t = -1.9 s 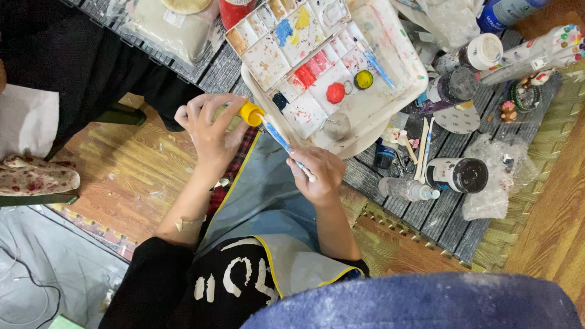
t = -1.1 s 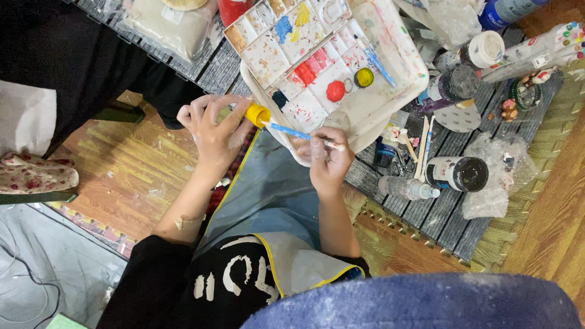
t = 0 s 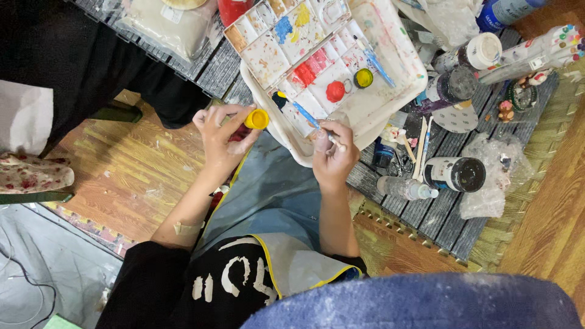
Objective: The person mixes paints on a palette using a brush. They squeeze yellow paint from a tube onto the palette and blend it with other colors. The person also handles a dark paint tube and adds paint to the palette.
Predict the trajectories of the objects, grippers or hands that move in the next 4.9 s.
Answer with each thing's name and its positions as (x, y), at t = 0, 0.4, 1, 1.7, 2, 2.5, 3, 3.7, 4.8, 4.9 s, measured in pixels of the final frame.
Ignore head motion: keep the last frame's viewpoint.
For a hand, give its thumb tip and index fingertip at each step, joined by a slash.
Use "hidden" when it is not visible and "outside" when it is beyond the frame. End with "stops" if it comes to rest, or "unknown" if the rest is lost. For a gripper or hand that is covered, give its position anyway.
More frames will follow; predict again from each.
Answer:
blue-handled paintbrush: (312, 121) (308, 124) (312, 125) (316, 133) (302, 134) (307, 131) (321, 125) (309, 123) stops
small yellow paint jar: (256, 120) (260, 122) (256, 120) (258, 111) (257, 111) (258, 113) (261, 114) (220, 69) (234, 75) (234, 75)
left hand: (259, 131)/(253, 109) (262, 135)/(256, 113) (260, 132)/(253, 110) (257, 120)/(250, 101) (256, 119)/(250, 101) (257, 119)/(249, 100) (262, 126)/(255, 104) (234, 82)/(217, 68) (275, 133)/(268, 106) (276, 132)/(267, 104)
right hand: (323, 128)/(327, 123) (319, 133)/(322, 127) (323, 135)/(326, 129) (335, 140)/(337, 134) (313, 141)/(316, 135) (321, 132)/(320, 128) (346, 127)/(342, 125) (319, 132)/(322, 127) (314, 137)/(315, 130) (316, 136)/(318, 130)

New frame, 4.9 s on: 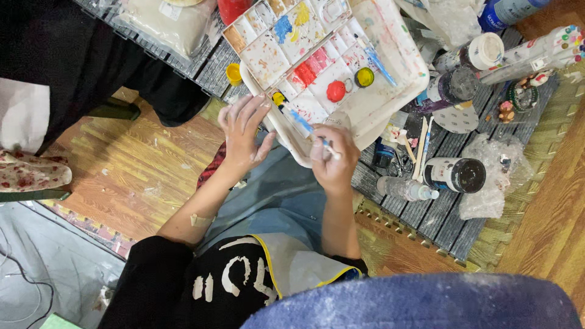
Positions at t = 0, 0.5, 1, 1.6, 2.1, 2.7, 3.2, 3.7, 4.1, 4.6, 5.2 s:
blue-handled paintbrush: (307, 126) (307, 122) (309, 128) (304, 121) (312, 124) (307, 123) (306, 124) (306, 123) (313, 120) (315, 121) (318, 116)
left hand: (275, 131)/(266, 104) (276, 133)/(268, 109) (277, 133)/(268, 110) (275, 133)/(267, 111) (275, 133)/(267, 112) (276, 134)/(268, 113) stops
right hand: (316, 136)/(318, 130) (317, 132)/(318, 125) (317, 134)/(317, 128) (311, 129)/(310, 119) (326, 126)/(323, 122) (318, 124)/(317, 118) (318, 123)/(316, 119) (315, 123)/(313, 119) (321, 123)/(319, 117) (323, 125)/(322, 119) (331, 113)/(327, 113)

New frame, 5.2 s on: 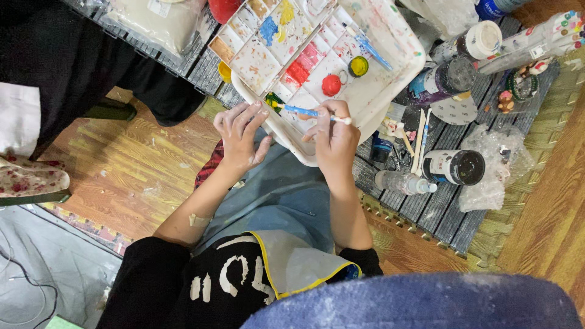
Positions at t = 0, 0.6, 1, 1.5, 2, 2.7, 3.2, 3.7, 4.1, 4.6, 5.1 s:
blue-handled paintbrush: (312, 113) (304, 123) (306, 120) (301, 117) (312, 124) (310, 120) (306, 127) (311, 129) (307, 130) (313, 129) (316, 128)
left hand: (272, 136)/(264, 114) (271, 136)/(265, 114) (271, 136)/(265, 114) (271, 135)/(265, 114) (271, 135)/(265, 114) (273, 138)/(267, 116) (273, 138)/(268, 117) (275, 140)/(270, 119) stops
right hand: (325, 110)/(321, 109) (311, 129)/(313, 122) (316, 127)/(313, 120) (311, 124)/(310, 117) (322, 125)/(319, 120) (322, 123)/(319, 119) (311, 133)/(310, 126) (320, 129)/(315, 126) (317, 131)/(312, 128) (322, 129)/(318, 125) (323, 128)/(318, 125)

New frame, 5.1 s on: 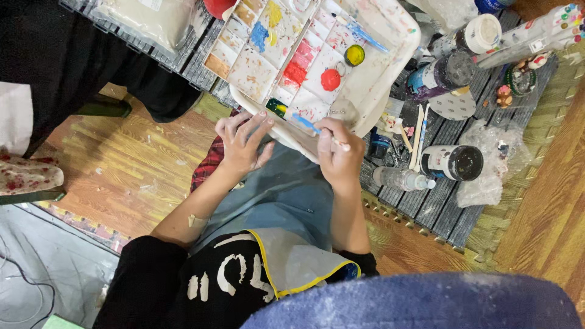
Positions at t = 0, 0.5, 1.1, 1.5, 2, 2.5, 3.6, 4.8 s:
right hand: (321, 128)/(316, 124) (327, 125)/(321, 121) (324, 126)/(317, 126) (328, 118)/(321, 119) (317, 127)/(313, 121) (331, 123)/(323, 120) (319, 137)/(319, 132) (320, 133)/(315, 128)

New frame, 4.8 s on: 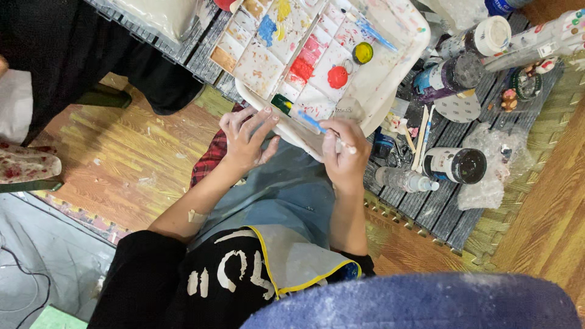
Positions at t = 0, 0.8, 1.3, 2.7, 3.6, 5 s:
blue-handled paintbrush: (319, 127) (313, 127) (317, 132) (325, 125) (327, 128) (357, 125)
left hand: (277, 136)/(276, 118) (277, 135)/(275, 118) (277, 135)/(275, 117) (280, 135)/(277, 120) (280, 135)/(277, 120) (243, 122)/(227, 100)
right hand: (325, 131)/(321, 125) (320, 132)/(319, 126) (328, 134)/(324, 129) (339, 126)/(332, 124) (341, 134)/(337, 128) (379, 134)/(368, 129)

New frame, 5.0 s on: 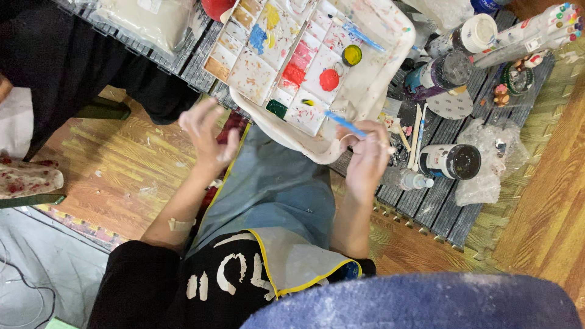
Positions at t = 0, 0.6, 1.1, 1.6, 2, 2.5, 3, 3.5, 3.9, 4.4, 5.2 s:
blue-handled paintbrush: (349, 126) (420, 55) (412, 40) (351, 99) (379, 106) (362, 115) (370, 120) (392, 108) (375, 105) (327, 116) (335, 147)
small yellow paint jar: hidden hidden (200, 100) (299, 132) (313, 133) (316, 139) (321, 150) (316, 137) (305, 135) (271, 148) (207, 102)
black jar lid with yellow paint inside: (352, 56) (352, 56) (367, 66) (320, 127) (339, 131) (334, 136) (341, 148) (334, 133) (319, 128) (284, 146) (209, 92)
left hand: (237, 127)/(220, 106) (237, 102)/(207, 71) (216, 103)/(197, 88) (298, 149)/(294, 123) (308, 148)/(310, 120) (313, 155)/(319, 126) (324, 140)/(328, 159) (325, 154)/(323, 122) (313, 150)/(310, 120) (284, 163)/(276, 137) (220, 102)/(204, 89)
right hand: (371, 134)/(359, 129) (381, 87)/(402, 84) (360, 73)/(391, 57) (315, 142)/(343, 131) (334, 148)/(371, 135) (338, 148)/(367, 147) (347, 157)/(379, 151) (331, 143)/(369, 143) (319, 142)/(355, 140) (289, 157)/(318, 153) (351, 169)/(334, 144)

